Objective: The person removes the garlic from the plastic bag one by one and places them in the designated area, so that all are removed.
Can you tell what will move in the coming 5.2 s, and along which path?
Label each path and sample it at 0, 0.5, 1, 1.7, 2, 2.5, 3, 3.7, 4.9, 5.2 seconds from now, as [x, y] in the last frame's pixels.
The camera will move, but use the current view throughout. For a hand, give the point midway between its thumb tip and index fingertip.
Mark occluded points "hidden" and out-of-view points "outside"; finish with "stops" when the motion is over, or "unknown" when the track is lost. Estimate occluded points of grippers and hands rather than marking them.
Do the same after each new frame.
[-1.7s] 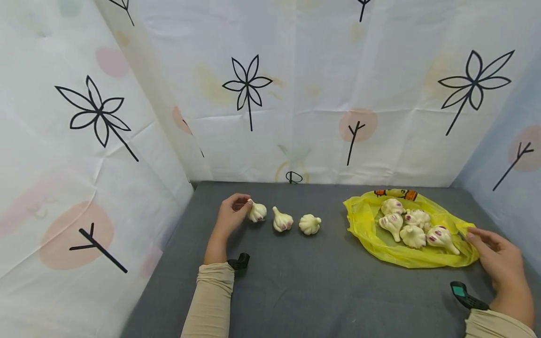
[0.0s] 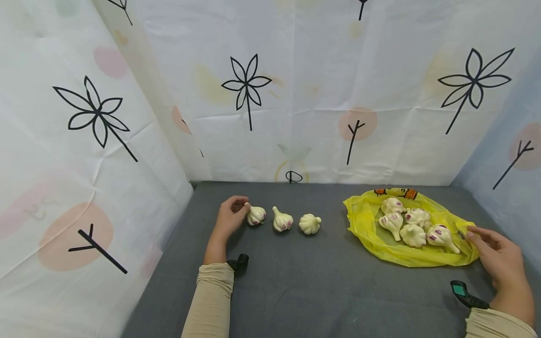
left hand: [247, 203] [247, 200] [249, 197] [258, 190] [280, 188] [313, 192] [348, 198] [377, 211] [394, 217] [398, 219]

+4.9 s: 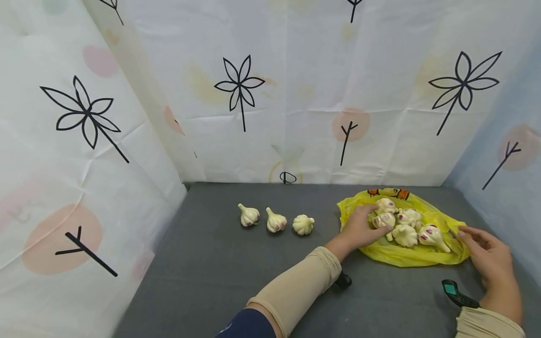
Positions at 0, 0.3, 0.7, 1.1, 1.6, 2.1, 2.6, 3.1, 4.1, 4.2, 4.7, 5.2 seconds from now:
purple-streaked garlic bulb: [385, 223] [384, 221] [385, 222] [386, 222] [386, 224] [386, 219] [384, 217] [371, 213] [310, 199] [304, 198] [273, 193] [248, 191]
left hand: [386, 217] [390, 219] [392, 220] [391, 223] [388, 224] [388, 220] [385, 218] [372, 214] [310, 201] [303, 199] [271, 194] [245, 191]

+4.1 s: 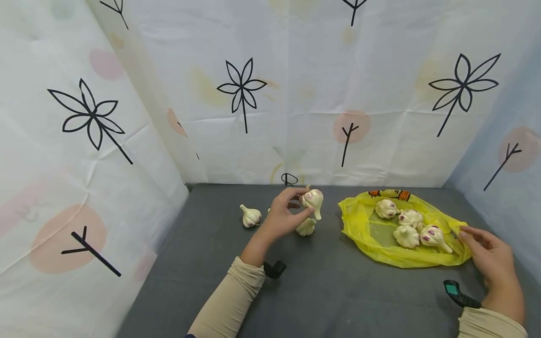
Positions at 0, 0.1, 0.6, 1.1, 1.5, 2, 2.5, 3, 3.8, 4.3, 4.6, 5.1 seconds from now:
purple-streaked garlic bulb: [312, 200] [306, 199] [274, 194] [249, 191] [238, 192] [224, 196] [228, 207] [231, 211] stops
left hand: [311, 202] [304, 200] [272, 195] [247, 192] [232, 192] [219, 197] [223, 206] stops

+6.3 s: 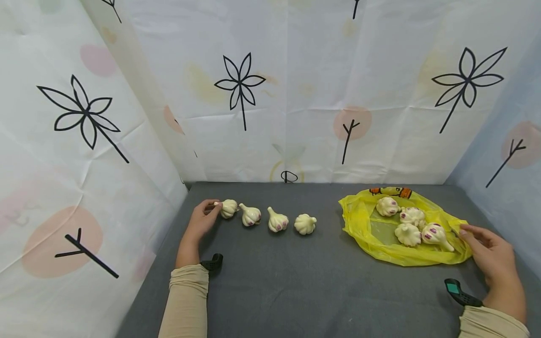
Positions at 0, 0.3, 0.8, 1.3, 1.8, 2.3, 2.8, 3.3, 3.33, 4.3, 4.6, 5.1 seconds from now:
left hand: [218, 203] [218, 203] [213, 196] [222, 188] [259, 189] [296, 194] [332, 207] [353, 211] [355, 211] [389, 223] [395, 224] [404, 227]

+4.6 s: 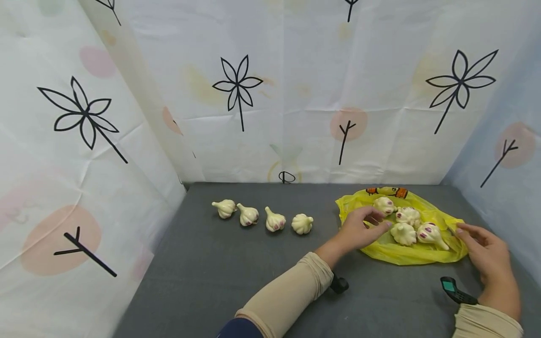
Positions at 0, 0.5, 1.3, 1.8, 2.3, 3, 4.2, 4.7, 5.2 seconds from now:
purple-streaked garlic bulb: [404, 234] [404, 234] [404, 234] [406, 233] [406, 233] [401, 227] [353, 226] [321, 232] [296, 224]
left hand: [390, 223] [399, 226] [409, 226] [410, 229] [407, 231] [396, 221] [344, 220] [313, 227] [285, 219]

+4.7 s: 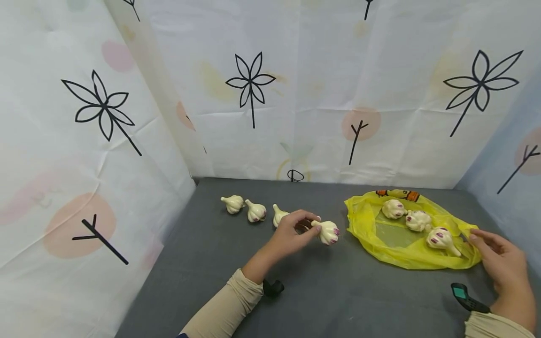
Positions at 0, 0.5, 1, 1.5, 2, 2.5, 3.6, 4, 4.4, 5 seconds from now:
purple-streaked garlic bulb: [328, 232] [303, 223] [275, 217] [251, 213] [234, 216] [232, 222] [228, 223] stops
left hand: [320, 226] [293, 217] [265, 211] [240, 208] [223, 212] [221, 215] [219, 214] [219, 212] [214, 206] [212, 201]

